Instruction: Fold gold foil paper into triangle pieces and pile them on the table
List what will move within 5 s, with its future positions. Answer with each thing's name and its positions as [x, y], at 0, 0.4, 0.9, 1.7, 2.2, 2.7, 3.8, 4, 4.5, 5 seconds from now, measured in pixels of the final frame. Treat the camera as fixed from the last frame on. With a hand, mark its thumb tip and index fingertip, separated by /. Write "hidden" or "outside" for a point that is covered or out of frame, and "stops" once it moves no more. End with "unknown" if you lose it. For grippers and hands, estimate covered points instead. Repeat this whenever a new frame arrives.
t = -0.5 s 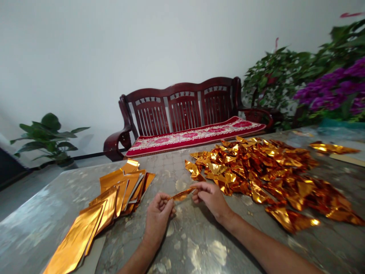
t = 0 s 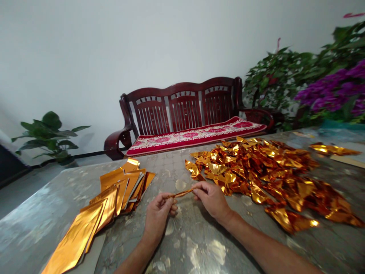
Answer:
gold foil paper piece: [182, 193] [180, 196] [180, 196] [181, 198] [181, 200] [181, 201] [181, 202] [181, 202] [181, 200] [181, 195]
left hand: [175, 197]/[173, 197] [173, 197]/[171, 196] [173, 199]/[172, 199] [175, 197]/[179, 195] [176, 197]/[181, 196] [178, 197]/[182, 202] [179, 197]/[182, 203] [177, 197]/[182, 205] [177, 195]/[181, 197] [172, 190]/[177, 192]
right hand: [194, 189]/[191, 190] [191, 196]/[189, 197] [189, 195]/[188, 195] [188, 194]/[187, 195] [190, 196]/[186, 197] [188, 193]/[185, 198] [186, 196]/[184, 199] [186, 197]/[184, 199] [187, 193]/[183, 197] [192, 185]/[186, 192]

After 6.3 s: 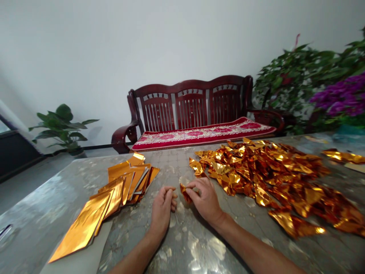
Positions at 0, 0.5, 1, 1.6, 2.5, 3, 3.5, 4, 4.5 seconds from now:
gold foil paper piece: [185, 193] [182, 195] [183, 195] [183, 194] [185, 196] [176, 190] [175, 187] [174, 183] [174, 183]
left hand: [174, 188]/[176, 190] [177, 191]/[180, 191] [180, 193]/[182, 192] [179, 194]/[182, 195] [179, 194]/[180, 196] [174, 185]/[171, 189] [186, 193]/[179, 188] [182, 190]/[173, 186] [183, 191]/[173, 187]

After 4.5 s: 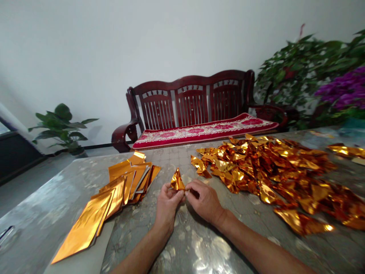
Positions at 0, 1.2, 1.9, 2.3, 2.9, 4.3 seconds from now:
gold foil paper piece: [177, 182] [178, 183] [179, 184] [178, 184] [179, 189] [225, 166]
left hand: [186, 190]/[176, 185] [184, 191]/[174, 186] [185, 192]/[176, 187] [184, 190]/[175, 187] [182, 186]/[180, 183] [189, 198]/[189, 195]
right hand: [190, 192]/[186, 193] [188, 192]/[186, 194] [190, 194]/[186, 186] [192, 195]/[186, 185] [197, 197]/[183, 195] [233, 167]/[223, 160]

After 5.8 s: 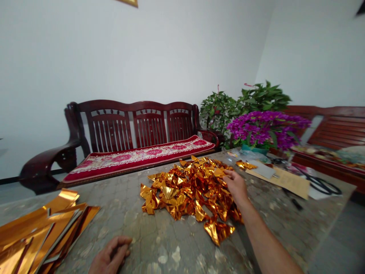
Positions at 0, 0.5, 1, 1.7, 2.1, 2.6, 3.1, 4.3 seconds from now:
folded gold foil triangle: [224, 176] [149, 218] [150, 224] [144, 220] [144, 218] [145, 219] [146, 221] [153, 226]
left hand: [132, 244]/[130, 243] [151, 218]/[143, 209] [148, 218]/[146, 216] [154, 224]/[144, 214] [153, 226]/[142, 214] [154, 225]/[143, 214] [151, 228]/[142, 211] [150, 226]/[153, 223]
right hand: [223, 176]/[222, 171] [157, 220]/[159, 216] [155, 229]/[152, 224] [158, 225]/[152, 219] [156, 226]/[151, 217] [156, 225]/[155, 209] [164, 213]/[158, 213] [156, 222]/[154, 225]

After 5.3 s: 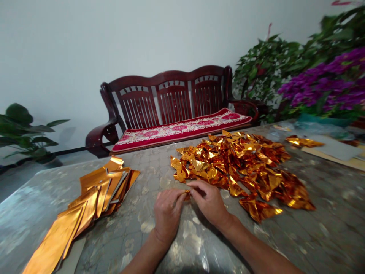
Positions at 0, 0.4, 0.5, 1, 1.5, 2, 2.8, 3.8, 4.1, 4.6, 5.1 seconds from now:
folded gold foil triangle: [187, 196] [188, 196] [188, 196] [187, 196] [188, 198] [180, 184] [196, 169] hidden hidden hidden hidden
folded gold foil triangle: hidden hidden hidden hidden hidden hidden hidden hidden [271, 194] [240, 191] [223, 208]
left hand: [184, 194]/[186, 194] [185, 194]/[188, 192] [184, 193]/[188, 192] [185, 194]/[189, 195] [186, 196]/[187, 200] [177, 182]/[177, 183] [175, 186]/[172, 182] [193, 206]/[199, 202] [192, 205]/[196, 202] [191, 202]/[195, 202] [190, 202]/[195, 203]
right hand: [192, 189]/[186, 185] [193, 191]/[187, 190] [194, 191]/[188, 190] [191, 192]/[188, 194] [193, 192]/[190, 196] [197, 193]/[188, 187] [208, 173]/[202, 168] [271, 177]/[261, 175] [269, 188]/[264, 189] [234, 181]/[229, 179] [258, 164]/[248, 165]

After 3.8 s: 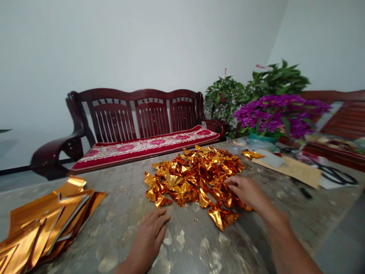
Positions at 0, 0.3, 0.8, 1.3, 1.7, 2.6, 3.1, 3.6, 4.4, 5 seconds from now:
folded gold foil triangle: hidden [228, 200] [203, 201] [189, 220] stops
folded gold foil triangle: hidden hidden hidden hidden [210, 177] [156, 204] [156, 200] [153, 200] stops
left hand: [165, 225]/[171, 219] [164, 224]/[169, 220] [162, 221]/[167, 220] [161, 221]/[167, 221] [160, 221]/[166, 219] [154, 209]/[155, 209] [158, 211]/[153, 212] [158, 206]/[150, 207] [159, 206]/[151, 202] [157, 205]/[152, 200]
right hand: [230, 185]/[223, 184] [229, 196]/[227, 196] [202, 192]/[198, 191] [220, 174]/[213, 176] [209, 173]/[205, 174] [161, 212]/[156, 204] [165, 205]/[163, 196] [163, 209]/[161, 203] [162, 208]/[159, 200] [162, 209]/[158, 194]

